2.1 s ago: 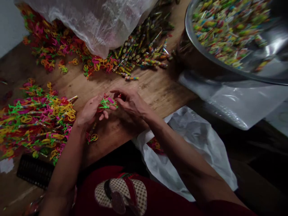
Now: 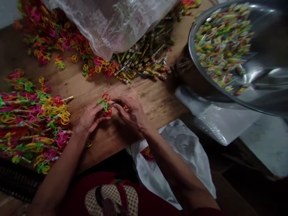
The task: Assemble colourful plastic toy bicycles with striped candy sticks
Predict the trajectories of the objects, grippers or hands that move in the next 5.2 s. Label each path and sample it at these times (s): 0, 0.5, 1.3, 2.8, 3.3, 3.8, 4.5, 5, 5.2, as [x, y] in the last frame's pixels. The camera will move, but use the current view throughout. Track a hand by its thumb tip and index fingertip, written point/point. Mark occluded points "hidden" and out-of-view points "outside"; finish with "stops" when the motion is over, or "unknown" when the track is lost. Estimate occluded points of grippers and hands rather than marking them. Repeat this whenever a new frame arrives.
green toy bicycle with red wheels: [106, 106] [109, 110] [115, 114] hidden hidden hidden hidden hidden hidden
striped candy stick: [112, 104] [114, 108] [118, 112] hidden hidden hidden hidden hidden hidden
orange toy bicycle with pink and red wheels: [126, 105] [126, 105] [126, 105] [127, 102] [109, 101] [108, 107] [109, 114] [111, 115] [112, 115]
striped candy stick: hidden hidden hidden hidden [125, 79] [122, 101] [116, 112] stops
left hand: [106, 104]/[108, 104] [109, 109]/[111, 108] [120, 113]/[116, 115] unknown
right hand: [115, 104]/[111, 104] [116, 111]/[110, 109] [121, 116]/[116, 114] [128, 106]/[126, 104] [125, 81]/[124, 82] [114, 99]/[116, 100] [116, 113]/[113, 110] [118, 114]/[114, 112] [119, 115]/[114, 113]

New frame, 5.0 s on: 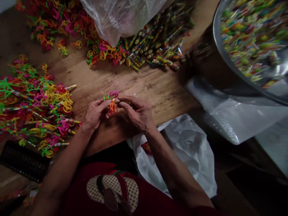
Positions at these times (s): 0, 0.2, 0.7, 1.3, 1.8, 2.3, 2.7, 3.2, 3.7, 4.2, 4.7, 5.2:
orange toy bicycle with pink and red wheels: [112, 104] [114, 105] [120, 115] [120, 117] [124, 109] [124, 114] [7, 77] hidden hidden hidden hidden hidden
striped candy stick: [118, 101] [119, 102] [124, 112] [123, 115] [128, 107] [126, 114] [27, 80] hidden hidden hidden hidden hidden
orange toy bicycle with yellow and pink wheels: hidden hidden hidden hidden hidden hidden hidden hidden [115, 48] [109, 91] [103, 92] [107, 102]
striped candy stick: hidden hidden hidden hidden hidden hidden hidden hidden hidden hidden [133, 64] [113, 98]
left hand: [115, 101]/[113, 104] [118, 101]/[114, 106] [124, 109]/[119, 114] [123, 113]/[117, 118] [127, 109]/[124, 110] [125, 113]/[122, 114] [12, 81]/[7, 89] [60, 90]/[57, 82] [102, 96]/[102, 95] [113, 87]/[110, 87] [105, 92]/[103, 94] [110, 102]/[110, 103]
right hand: [120, 104]/[115, 101] [121, 105]/[116, 103] [127, 115]/[121, 113] [123, 122]/[117, 117] [128, 108]/[124, 107] [126, 114]/[122, 112] [120, 66]/[118, 64] [126, 62]/[123, 65] [116, 54]/[117, 53] [120, 91]/[114, 89] [133, 69]/[132, 67] [116, 99]/[109, 98]

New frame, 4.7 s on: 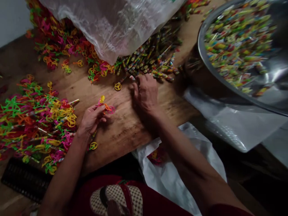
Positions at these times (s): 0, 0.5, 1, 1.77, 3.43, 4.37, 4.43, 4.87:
orange toy bicycle with yellow and pink wheels: [106, 106] [111, 116] [119, 122] [123, 132] hidden hidden hidden hidden
striped candy stick: [133, 79] [116, 113] [123, 118] [127, 130] hidden hidden hidden hidden
green toy bicycle with red and yellow wheels: hidden hidden hidden hidden hidden [112, 107] [111, 107] [119, 108]
striped candy stick: hidden hidden hidden hidden hidden [146, 87] [148, 98] [132, 107]
left hand: [108, 106]/[106, 107] [114, 117]/[113, 117] [122, 123]/[120, 124] [126, 132]/[124, 133] unknown
right hand: [133, 83]/[131, 82] [119, 114]/[112, 112] [126, 120]/[119, 119] [131, 134]/[121, 131] [132, 80]/[131, 77] [142, 98]/[139, 97] [141, 100]/[139, 99] [122, 113]/[123, 108]

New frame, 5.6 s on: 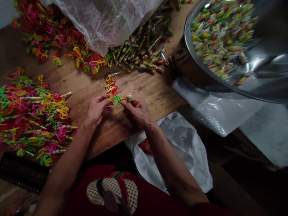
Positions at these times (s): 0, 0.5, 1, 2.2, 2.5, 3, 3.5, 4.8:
green toy bicycle with red and yellow wheels: [116, 98] [110, 104] [113, 110] [117, 118] [118, 122] [117, 121] [116, 125] [86, 114]
striped candy stick: [129, 97] [123, 102] [119, 107] [121, 115] [123, 120] [119, 118] [118, 122] [97, 110]
left hand: [112, 102]/[111, 98] [113, 102]/[111, 103] [116, 111]/[113, 110] [120, 115]/[117, 116] [120, 119]/[119, 119] [120, 117]/[116, 121] [121, 121]/[116, 124] [87, 112]/[87, 115]
right hand: [121, 100]/[123, 106] [121, 105]/[116, 102] [119, 109]/[113, 108] [123, 116]/[115, 116] [127, 123]/[118, 119] [122, 122]/[119, 120] [122, 126]/[116, 122] [107, 106]/[102, 104]

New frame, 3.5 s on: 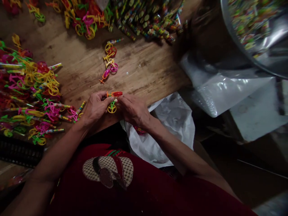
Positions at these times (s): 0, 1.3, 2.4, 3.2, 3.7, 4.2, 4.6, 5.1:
green toy bicycle with red and yellow wheels: [112, 103] [79, 89] [1, 48] hidden hidden hidden hidden hidden
striped candy stick: [116, 100] [91, 84] hidden hidden hidden hidden hidden hidden
yellow toy bicycle with red and pink wheels: [110, 62] [110, 62] [110, 62] [112, 73] [102, 62] [101, 75] [105, 80] [107, 83]
striped candy stick: hidden hidden hidden hidden hidden [124, 41] [113, 75] [117, 78]
left hand: [119, 98]/[113, 102] [80, 85]/[79, 90] [53, 58]/[42, 46] [121, 71]/[113, 71] [108, 59]/[106, 63] [101, 72]/[100, 75] [108, 78]/[107, 78] [110, 80]/[109, 81]
right hand: [119, 105]/[113, 101] [104, 79]/[98, 78] [132, 86]/[135, 84] [115, 81]/[116, 76] [124, 50]/[122, 49] [123, 46]/[120, 48] [110, 77]/[106, 75] [112, 80]/[108, 79]

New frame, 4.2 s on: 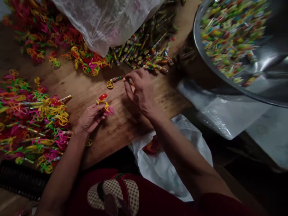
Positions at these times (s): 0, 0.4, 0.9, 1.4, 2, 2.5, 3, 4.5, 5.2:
yellow toy bicycle with red and pink wheels: [106, 105] [111, 111] [112, 114] [115, 115] [116, 116] [117, 118] [106, 117] [33, 108] hidden
striped candy stick: [125, 79] [117, 109] [121, 111] [119, 113] [121, 113] [121, 116] [113, 115] hidden hidden
loose yellow toy wheel: [110, 85] [110, 85] [110, 85] [110, 85] [110, 85] [110, 85] [110, 85] [110, 85] [125, 105]
striped candy stick: [116, 79] [116, 79] [116, 79] [116, 79] [116, 79] [116, 79] [116, 79] [115, 80] [129, 102]
left hand: [106, 104]/[105, 106] [113, 111]/[112, 109] [115, 114]/[114, 112] [117, 112]/[116, 112] [118, 113]/[116, 113] [120, 114]/[118, 115] [109, 112]/[106, 115] [53, 104]/[49, 96] [92, 70]/[93, 61]
right hand: [124, 82]/[121, 83] [115, 111]/[111, 109] [117, 113]/[113, 112] [121, 114]/[117, 112] [121, 116]/[116, 114] [123, 119]/[119, 118] [115, 115]/[114, 109] [120, 82]/[116, 81] [127, 105]/[123, 106]

